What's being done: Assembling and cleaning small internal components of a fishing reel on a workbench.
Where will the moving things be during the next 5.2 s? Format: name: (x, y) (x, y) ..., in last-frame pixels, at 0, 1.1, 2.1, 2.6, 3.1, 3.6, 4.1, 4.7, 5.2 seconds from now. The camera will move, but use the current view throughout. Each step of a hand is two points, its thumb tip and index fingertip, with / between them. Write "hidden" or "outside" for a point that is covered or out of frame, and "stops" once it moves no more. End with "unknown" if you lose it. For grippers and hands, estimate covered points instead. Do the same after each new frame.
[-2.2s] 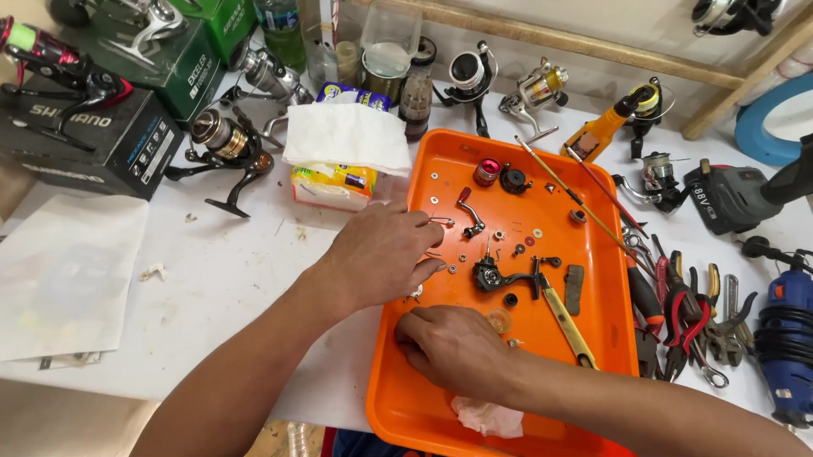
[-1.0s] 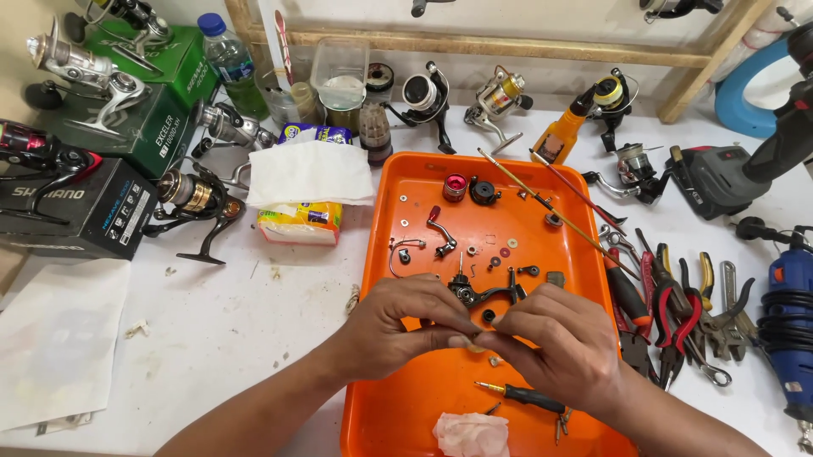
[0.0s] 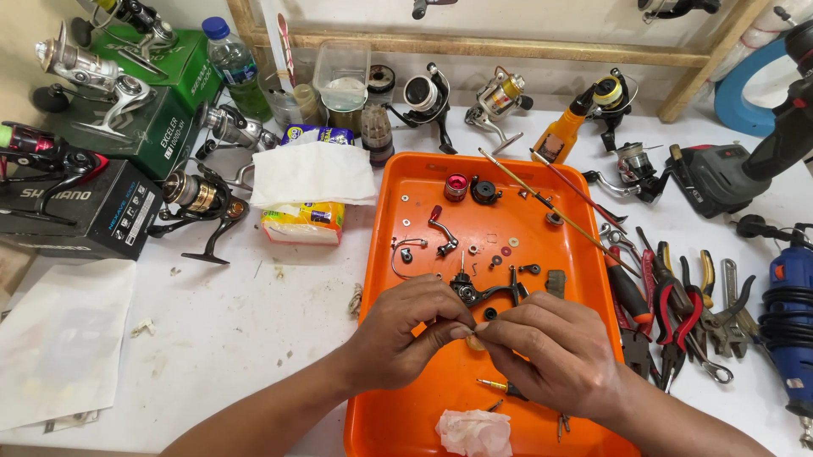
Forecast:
dark sandpaper strip: (555, 282) (555, 282) (556, 301) (537, 304) (475, 373) (483, 375) (484, 380) stops
tiny metal reel part: (473, 331) (460, 325) (459, 323) (460, 328) (481, 356) hidden hidden hidden hidden
left hand: (470, 325)/(467, 330) (454, 315)/(462, 326) (453, 315)/(457, 327) (452, 322)/(460, 334) (475, 357)/(475, 360) (475, 377)/(472, 383) (478, 381)/(477, 387) (479, 383)/(479, 391) (477, 383)/(476, 394)
right hand: (477, 340)/(485, 329) (480, 435)/(470, 411) (576, 276)/(579, 285) (551, 301)/(555, 289) (476, 375)/(496, 356) (480, 391)/(496, 364) (480, 399)/(494, 368) (481, 395)/(494, 371) (470, 410)/(497, 373)

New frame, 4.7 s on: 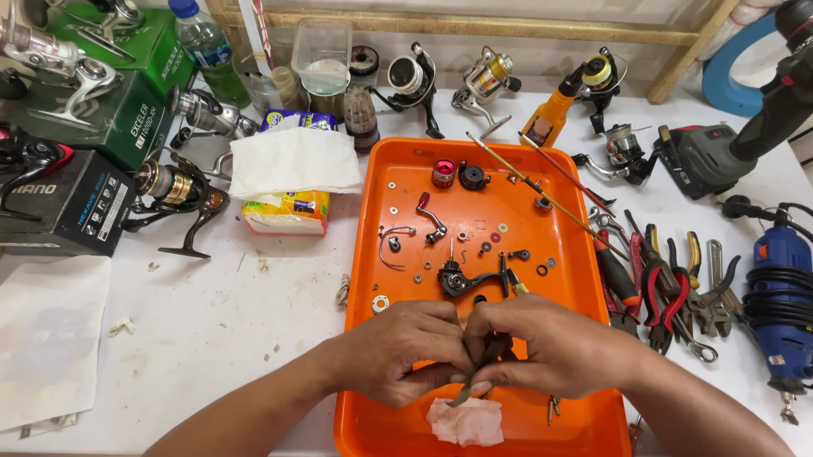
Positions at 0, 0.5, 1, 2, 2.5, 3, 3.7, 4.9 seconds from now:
right hand: (471, 385)/(483, 361) (460, 400)/(487, 362) (468, 385)/(479, 354) (470, 383)/(484, 360) (465, 403)/(484, 367) stops

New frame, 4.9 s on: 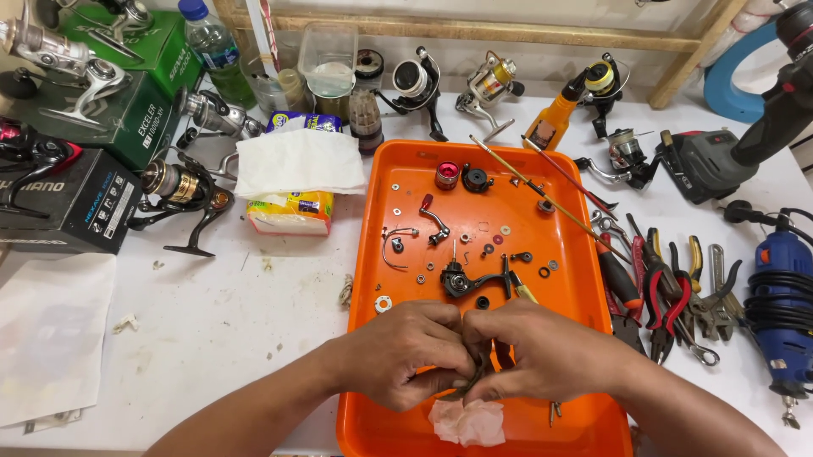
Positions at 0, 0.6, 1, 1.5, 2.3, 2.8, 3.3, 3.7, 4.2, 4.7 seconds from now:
dark sandpaper strip: (478, 371) (479, 368) (473, 367) (470, 367) (470, 370) (481, 371) (464, 385) (481, 374) (473, 378) (460, 381)
left hand: (466, 368)/(469, 387) (469, 369)/(472, 382) (455, 368)/(459, 378) (449, 364)/(464, 380) (447, 372)/(463, 383) (463, 381)/(468, 388) (442, 377)/(461, 391) (462, 386)/(465, 391) (461, 374)/(459, 386) (447, 368)/(447, 385)
right hand: (462, 405)/(488, 362) (466, 401)/(489, 359) (463, 406)/(488, 355) (467, 391)/(482, 359) (465, 395)/(485, 365) (465, 415)/(487, 368) (468, 400)/(489, 370) (461, 417)/(496, 370) (464, 404)/(490, 367) (468, 388)/(492, 367)

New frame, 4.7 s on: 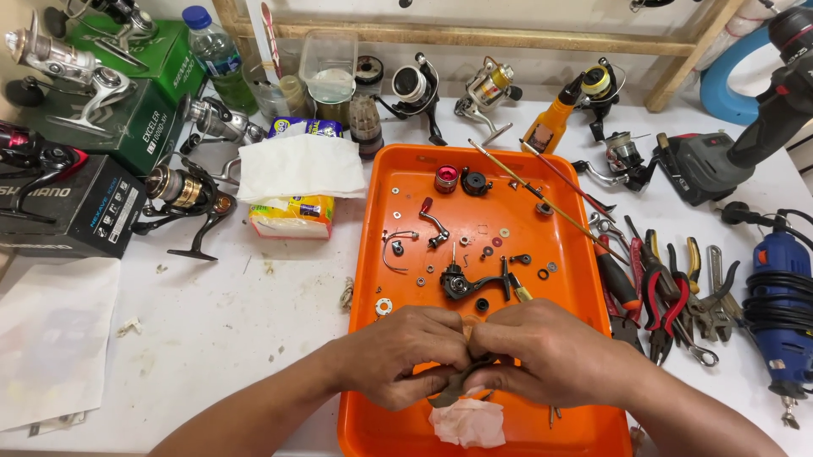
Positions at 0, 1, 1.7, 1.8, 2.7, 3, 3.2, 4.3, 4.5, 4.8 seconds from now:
dark sandpaper strip: (460, 381) (475, 364) (498, 311) (504, 302) (468, 370) (473, 359) (475, 357) (478, 336) (491, 355) (473, 366)
tiny metal reel part: hidden hidden (456, 356) (457, 355) hidden hidden hidden hidden (459, 338) (469, 352)
left hand: (447, 368)/(447, 384) (460, 368)/(452, 375) (456, 353)/(461, 361) (456, 350)/(461, 358) (469, 365)/(462, 367) (469, 359)/(463, 363) (468, 357)/(463, 363) (458, 343)/(460, 348) (455, 336)/(453, 340) (464, 347)/(461, 353)
right hand: (468, 387)/(491, 366) (463, 402)/(488, 358) (519, 312)/(508, 310) (532, 300)/(516, 300) (468, 379)/(485, 361) (468, 375)/(486, 353) (460, 379)/(487, 355) (488, 330)/(510, 328) (513, 345)/(524, 353) (471, 377)/(497, 363)

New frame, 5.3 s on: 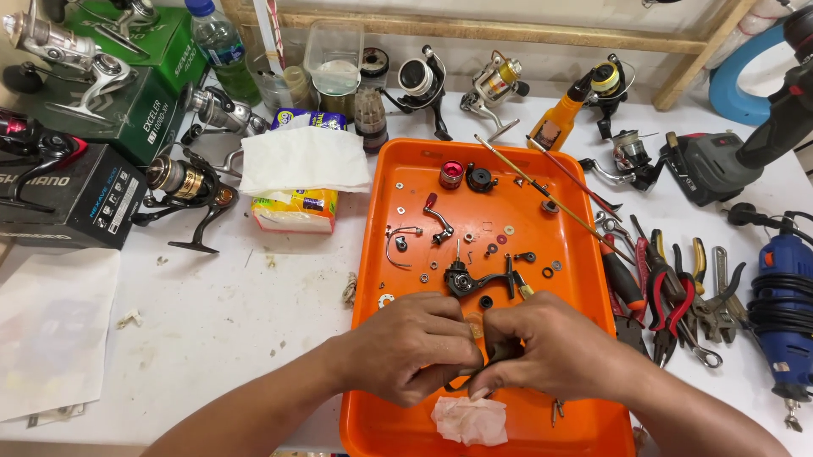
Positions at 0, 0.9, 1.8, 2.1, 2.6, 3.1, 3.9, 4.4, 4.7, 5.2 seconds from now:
dark sandpaper strip: (480, 368) (487, 367) (463, 376) (492, 390) (472, 368) (471, 365) (483, 356) (480, 351) (484, 350) (484, 342)
left hand: (465, 356)/(466, 373) (473, 366)/(469, 375) (469, 347)/(470, 353) (465, 343)/(467, 346) (472, 354)/(466, 360) (472, 350)/(466, 359) (470, 348)/(471, 350) (475, 352)/(467, 354) (476, 354)/(462, 358) (470, 343)/(468, 346)
right hand: (469, 395)/(516, 355) (471, 404)/(521, 362) (474, 375)/(495, 374) (494, 375)/(514, 379) (478, 372)/(495, 360) (472, 367)/(508, 352) (492, 355)/(506, 348) (473, 364)/(501, 355) (473, 371)/(503, 358) (491, 350)/(522, 349)

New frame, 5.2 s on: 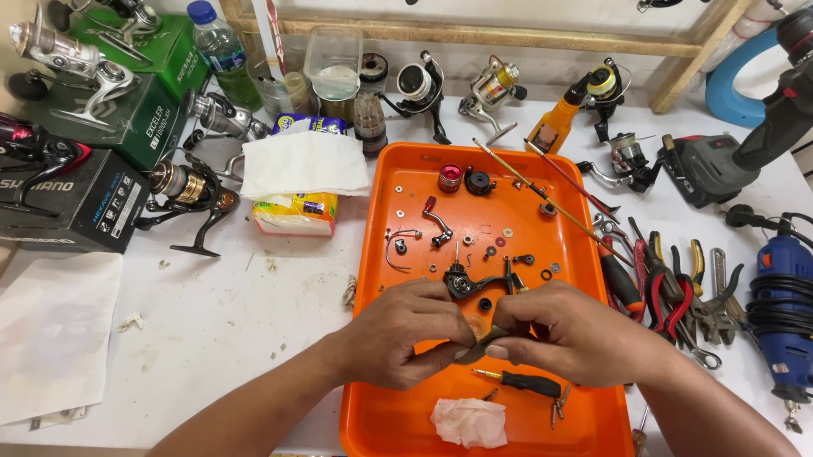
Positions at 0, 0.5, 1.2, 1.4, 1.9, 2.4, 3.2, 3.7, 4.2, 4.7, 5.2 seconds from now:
dark sandpaper strip: (483, 344) (493, 313) (467, 380) (481, 356) (475, 367) (476, 364) (476, 366) (472, 373) (476, 368) (473, 369) (470, 383)
tiny metal reel part: hidden hidden (476, 337) hidden hidden hidden hidden hidden hidden hidden (481, 359)
left hand: (468, 345)/(467, 347) (474, 337)/(481, 336) (473, 335)/(474, 333) (474, 344)/(475, 354) (475, 349)/(471, 360) (472, 347)/(473, 358) (472, 352)/(467, 361) (469, 350)/(466, 363) (468, 347)/(467, 366) (466, 350)/(466, 366) (473, 353)/(472, 358)
right hand: (489, 351)/(521, 350) (486, 325)/(489, 309) (480, 385)/(504, 369) (475, 369)/(496, 350) (479, 371)/(501, 345) (479, 371)/(507, 349) (473, 380)/(503, 357) (474, 381)/(507, 358) (479, 374)/(507, 350) (472, 386)/(507, 358) (486, 397)/(518, 364)

